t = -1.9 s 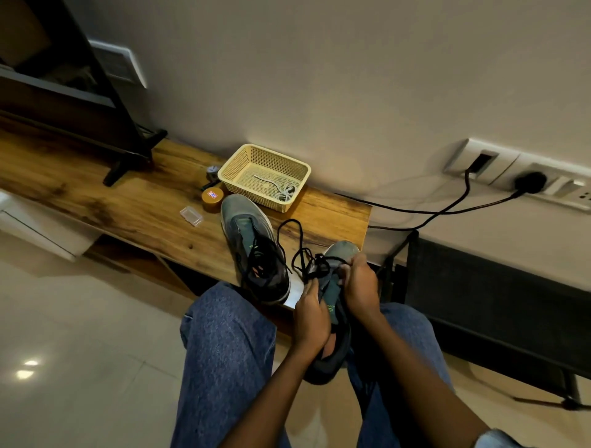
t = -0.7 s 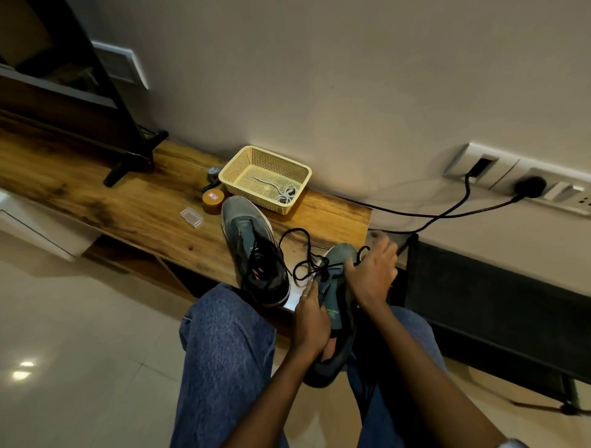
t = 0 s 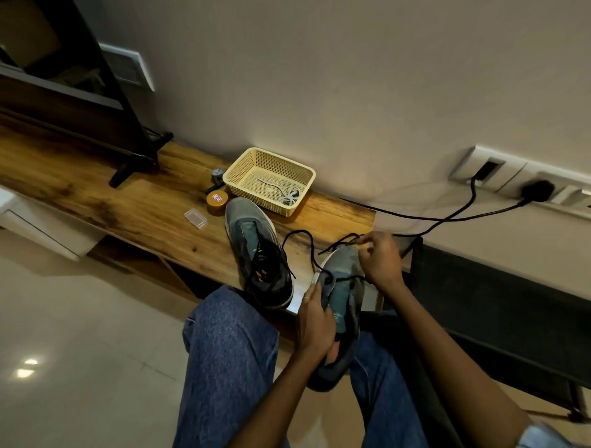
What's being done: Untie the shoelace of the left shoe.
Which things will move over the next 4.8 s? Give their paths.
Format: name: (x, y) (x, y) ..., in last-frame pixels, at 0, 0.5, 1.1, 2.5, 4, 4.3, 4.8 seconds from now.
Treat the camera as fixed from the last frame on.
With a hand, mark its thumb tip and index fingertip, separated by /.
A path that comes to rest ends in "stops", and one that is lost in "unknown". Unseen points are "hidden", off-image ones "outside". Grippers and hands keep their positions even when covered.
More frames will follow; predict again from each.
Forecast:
black shoelace: (325, 259) (325, 261) (325, 261) (329, 272) (330, 270) (326, 267) (332, 269)
left hand: (326, 303)/(316, 279) (325, 286)/(323, 273) (326, 286)/(327, 280) (326, 286)/(327, 275) (325, 286)/(329, 282) stops
right hand: (363, 248)/(360, 241) (349, 302)/(350, 289) (340, 280)/(342, 272) (348, 287)/(354, 287) (349, 279)/(355, 279) (337, 285)/(340, 261) (350, 281)/(357, 279)

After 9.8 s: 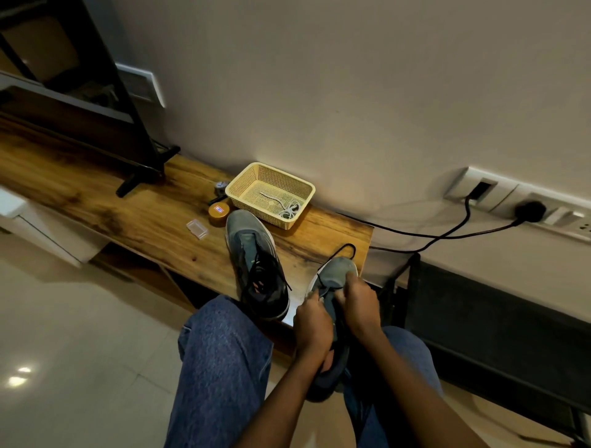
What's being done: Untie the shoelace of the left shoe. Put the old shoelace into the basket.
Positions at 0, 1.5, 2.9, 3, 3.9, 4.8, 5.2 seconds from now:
grey-green sneaker: (336, 327) (337, 326) (347, 381) stops
black shoelace: (326, 289) (333, 288) (358, 305) (370, 315) (346, 344) (342, 351) (349, 327)
left hand: (318, 297)/(322, 290) (315, 294)/(318, 286) (350, 253)/(375, 260) (372, 278)/(402, 295) (354, 297)/(399, 318) (357, 326)/(393, 349) (340, 305)/(367, 328)
right hand: (343, 289)/(347, 288) (341, 293)/(348, 295) (377, 318)/(370, 340) (389, 324)/(375, 343) (388, 333)/(387, 376) (368, 321)/(361, 355) (365, 322)/(365, 335)

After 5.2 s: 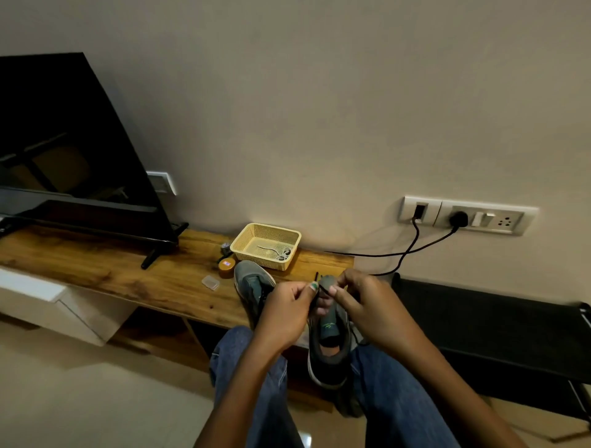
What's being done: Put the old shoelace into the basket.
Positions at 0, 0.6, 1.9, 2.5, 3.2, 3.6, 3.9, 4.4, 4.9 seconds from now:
black shoelace: (320, 292) (319, 306) (308, 293) (324, 314) (303, 299) (325, 315) (326, 314) (322, 305) (327, 304)
left hand: (314, 281)/(333, 292) (322, 287)/(344, 300) (298, 275)/(320, 274) (327, 295)/(347, 310) (297, 281)/(314, 283) (327, 292)/(346, 304) (322, 283)/(333, 300) (315, 278)/(330, 298) (317, 276)/(325, 299)
right hand: (327, 284)/(330, 293) (334, 282)/(338, 300) (319, 310)/(317, 331) (334, 292)/(342, 301) (333, 310)/(336, 329) (333, 283)/(339, 290) (337, 288)/(335, 289) (327, 299)/(320, 295) (333, 307)/(321, 307)

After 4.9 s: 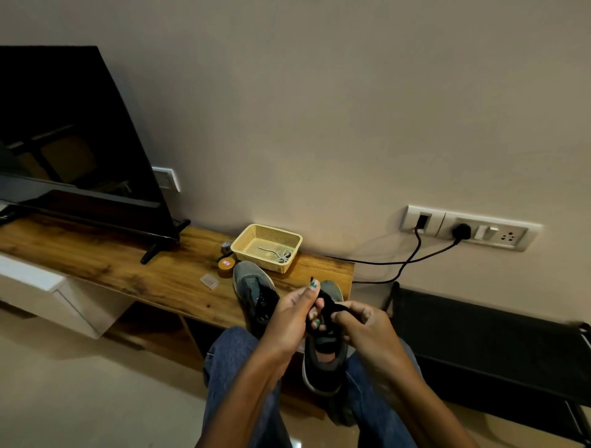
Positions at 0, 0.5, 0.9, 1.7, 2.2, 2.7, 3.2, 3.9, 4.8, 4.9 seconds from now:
black shoelace: (326, 310) (324, 319) (325, 303) (333, 317) (330, 314) (335, 320) (323, 306) (312, 304) (305, 288) (297, 277)
left hand: (317, 281)/(324, 305) (316, 288)/(324, 312) (310, 279)/(320, 302) (324, 285)/(331, 310) (321, 286)/(329, 311) (324, 290)/(330, 312) (309, 283)/(318, 305) (297, 276)/(308, 295) (293, 267)/(302, 284) (285, 257)/(299, 270)
right hand: (332, 314)/(319, 313) (317, 313)/(305, 322) (324, 311)/(333, 300) (336, 316)/(331, 313) (326, 320)/(322, 318) (340, 339)/(323, 314) (321, 316)/(317, 305) (348, 304)/(340, 304) (313, 291)/(311, 288) (305, 277)/(303, 276)

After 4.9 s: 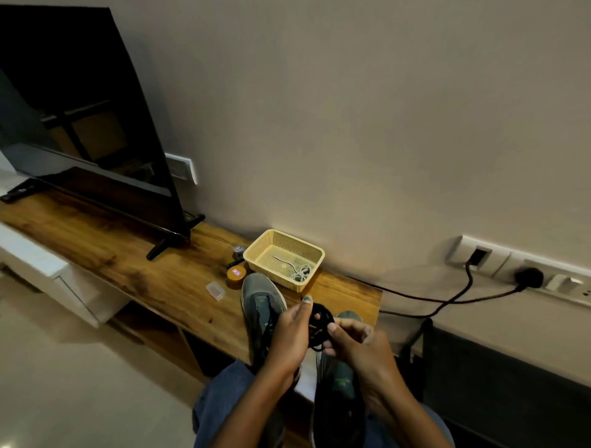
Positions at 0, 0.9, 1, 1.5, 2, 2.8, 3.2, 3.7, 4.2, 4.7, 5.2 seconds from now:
black shoelace: (319, 326) (260, 258) (262, 259) (267, 262) stops
black shoelace: (269, 333) (269, 333) (269, 333) (269, 333) (284, 350) (342, 393) outside (297, 412) (310, 405) outside (300, 436)
left hand: (307, 294)/(322, 314) (243, 247)/(250, 254) (238, 251)/(245, 258) (245, 290)/(249, 285) (285, 368)/(263, 336) (341, 351)/(374, 386) (330, 413)/outside (285, 349)/(326, 350) (298, 357)/(337, 366) (333, 416)/outside (313, 391)/(352, 432)
right hand: (329, 325)/(326, 323) (264, 260)/(268, 261) (262, 261)/(269, 261) (284, 280)/(282, 281) (303, 352)/(301, 360) (340, 429)/(325, 373) (355, 425)/(355, 444) outside (327, 417)/outside (340, 390)/(348, 440) (339, 406)/outside

